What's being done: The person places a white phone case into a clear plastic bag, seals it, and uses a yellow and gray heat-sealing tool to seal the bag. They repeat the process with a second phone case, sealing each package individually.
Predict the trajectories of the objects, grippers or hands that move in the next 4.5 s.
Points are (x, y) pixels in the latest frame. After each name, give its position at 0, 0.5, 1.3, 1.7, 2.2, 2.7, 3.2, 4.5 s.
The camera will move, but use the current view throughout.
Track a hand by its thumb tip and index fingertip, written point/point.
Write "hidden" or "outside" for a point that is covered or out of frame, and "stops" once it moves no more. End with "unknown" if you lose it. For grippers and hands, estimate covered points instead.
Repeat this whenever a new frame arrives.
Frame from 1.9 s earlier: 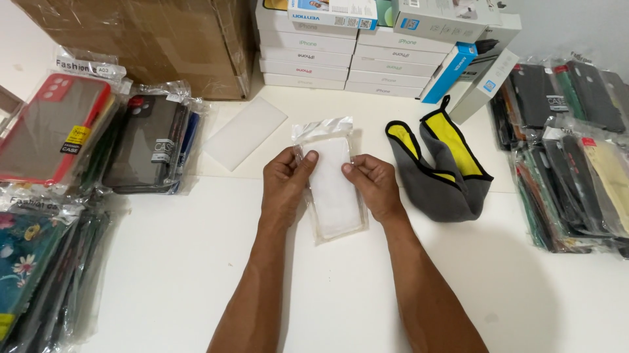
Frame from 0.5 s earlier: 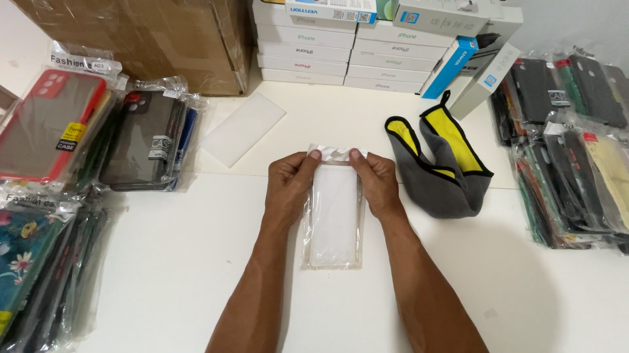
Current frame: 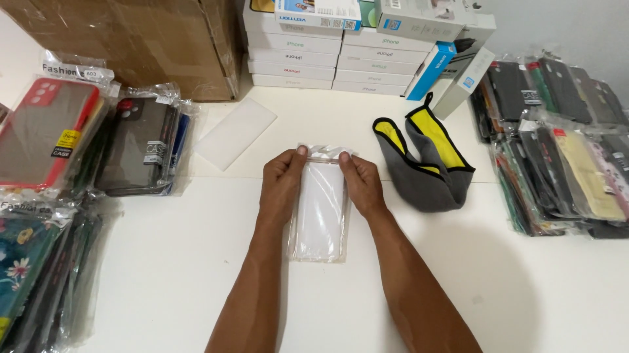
clear plastic bag: (321, 203) (317, 205) (320, 215) (320, 216) (319, 216) (322, 214) (324, 214) (327, 211)
left hand: (301, 153)/(312, 160) (305, 161)/(308, 157) (304, 167)/(309, 161) (304, 168)/(311, 162) (297, 171)/(308, 162) (302, 170)/(311, 164) (303, 168)/(312, 166) (307, 181)/(314, 161)
right hand: (344, 151)/(335, 178) (343, 166)/(332, 170) (349, 188)/(347, 173) (350, 187)/(347, 174) (349, 188)/(347, 174) (353, 189)/(350, 175) (356, 189)/(352, 174) (353, 184)/(352, 170)

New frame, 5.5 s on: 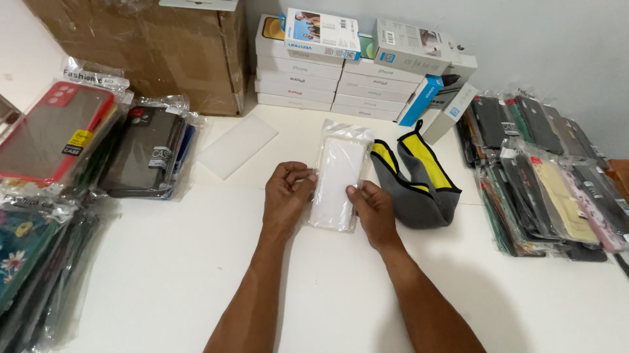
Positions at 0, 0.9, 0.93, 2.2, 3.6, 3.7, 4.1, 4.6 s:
clear plastic bag: (340, 176) (346, 158) (348, 158) (336, 163) (317, 167) (314, 167) (321, 167) (315, 168)
clear phone case with yellow and white insert: (339, 182) (346, 164) (348, 164) (336, 168) (317, 173) (315, 173) (321, 173) (315, 173)
left hand: (314, 178)/(307, 167) (332, 179)/(333, 171) (333, 179)/(334, 171) (335, 181)/(335, 177) (322, 172)/(342, 180) (318, 169)/(341, 179) (319, 171)/(345, 185) (306, 166)/(341, 182)
right hand: (348, 187)/(343, 191) (347, 194)/(347, 166) (349, 195)/(347, 165) (348, 190)/(348, 177) (318, 214)/(311, 205) (319, 211)/(310, 202) (315, 216)/(310, 206) (317, 214)/(314, 219)

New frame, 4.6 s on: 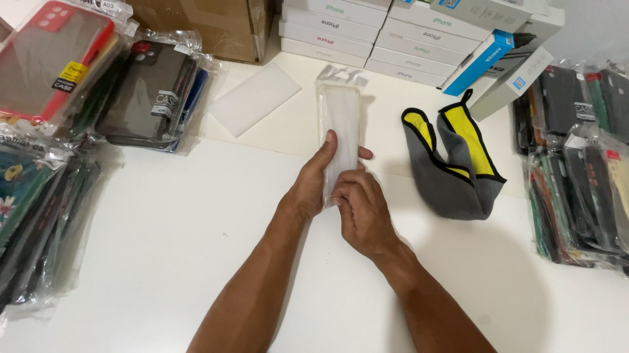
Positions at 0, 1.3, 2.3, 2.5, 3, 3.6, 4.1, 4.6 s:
clear plastic bag: (340, 137) (326, 134) (321, 133) stops
clear phone case with yellow and white insert: (340, 144) (326, 141) (321, 138) stops
left hand: (330, 135)/(368, 158) (309, 124)/(358, 154) (298, 116)/(352, 142) (296, 118)/(350, 139) (296, 117)/(348, 122) (291, 117)/(348, 123) (288, 118)/(344, 120) (290, 116)/(347, 126)
right hand: (336, 192)/(332, 197) (336, 194)/(331, 193) (342, 186)/(338, 188) (341, 187)/(334, 189) (347, 185)/(344, 182) (344, 185)/(339, 182) (349, 183)/(345, 184) (346, 187)/(344, 187)

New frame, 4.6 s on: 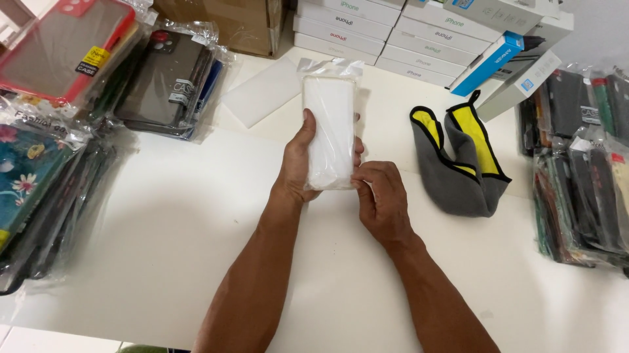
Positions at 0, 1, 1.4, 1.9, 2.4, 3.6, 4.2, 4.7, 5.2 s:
clear plastic bag: (330, 126) (350, 132) (344, 130) (339, 131) (315, 122) (323, 126) (321, 127) (323, 128) (329, 131)
clear phone case with yellow and white insert: (330, 131) (350, 139) (344, 137) (339, 136) (317, 126) (324, 132) (321, 133) (324, 134) (328, 135)
left hand: (305, 107)/(359, 119) (339, 123)/(372, 159) (331, 120)/(371, 140) (328, 121)/(365, 124) (291, 107)/(343, 104) (297, 112)/(354, 114) (294, 112)/(352, 112) (295, 112)/(354, 113) (303, 112)/(359, 119)
right hand: (357, 179)/(354, 178) (346, 187)/(343, 190) (348, 189)/(344, 191) (348, 192)/(343, 194) (346, 203)/(351, 178) (357, 177)/(354, 181) (358, 182)/(353, 185) (359, 180)/(354, 182) (359, 183)/(365, 169)

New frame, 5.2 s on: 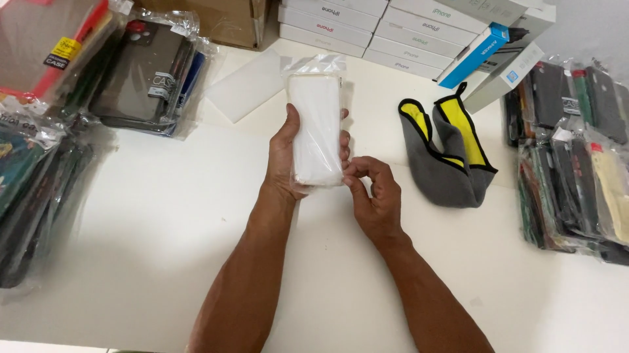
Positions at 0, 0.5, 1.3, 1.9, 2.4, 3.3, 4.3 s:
clear plastic bag: (316, 124) (296, 116) (298, 117) (319, 111) (327, 113) (293, 106) (305, 158)
clear phone case with yellow and white insert: (316, 128) (297, 118) (300, 116) (322, 114) (336, 121) (406, 131) (395, 129)
left hand: (289, 105)/(348, 111) (267, 96)/(326, 95) (290, 103)/(326, 101) (339, 111)/(351, 100) (268, 99)/(299, 100) (218, 108)/(241, 100) (275, 95)/(254, 79)
right hand: (349, 176)/(354, 162) (342, 186)/(334, 182) (326, 200)/(326, 187) (364, 164)/(356, 166) (380, 154)/(373, 160) (448, 156)/(442, 151) (421, 151)/(435, 151)

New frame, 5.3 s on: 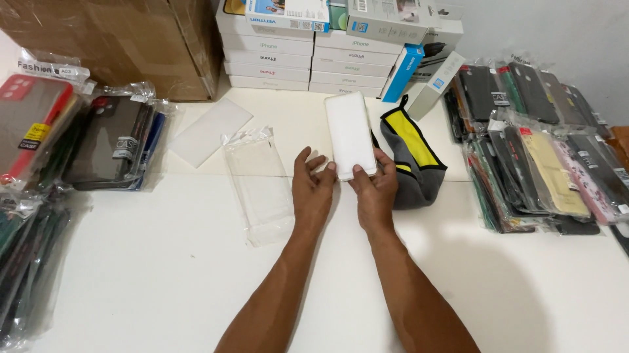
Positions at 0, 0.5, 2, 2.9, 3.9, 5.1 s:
clear phone case with yellow and white insert: (351, 135) (326, 137) (329, 201) (331, 207) stops
gray and yellow cloth: (412, 160) (412, 160) (410, 166) (405, 173) (397, 168) (411, 181)
left hand: (331, 163)/(307, 151) (326, 148)/(340, 154) (318, 218)/(307, 198) (353, 286)/(329, 236) (355, 313)/(339, 239) (352, 305)/(339, 244)
right hand: (357, 167)/(375, 152) (320, 185)/(319, 160) (358, 175)/(367, 172) (340, 178)/(339, 169) (323, 217)/(320, 208) (340, 228)/(334, 225)

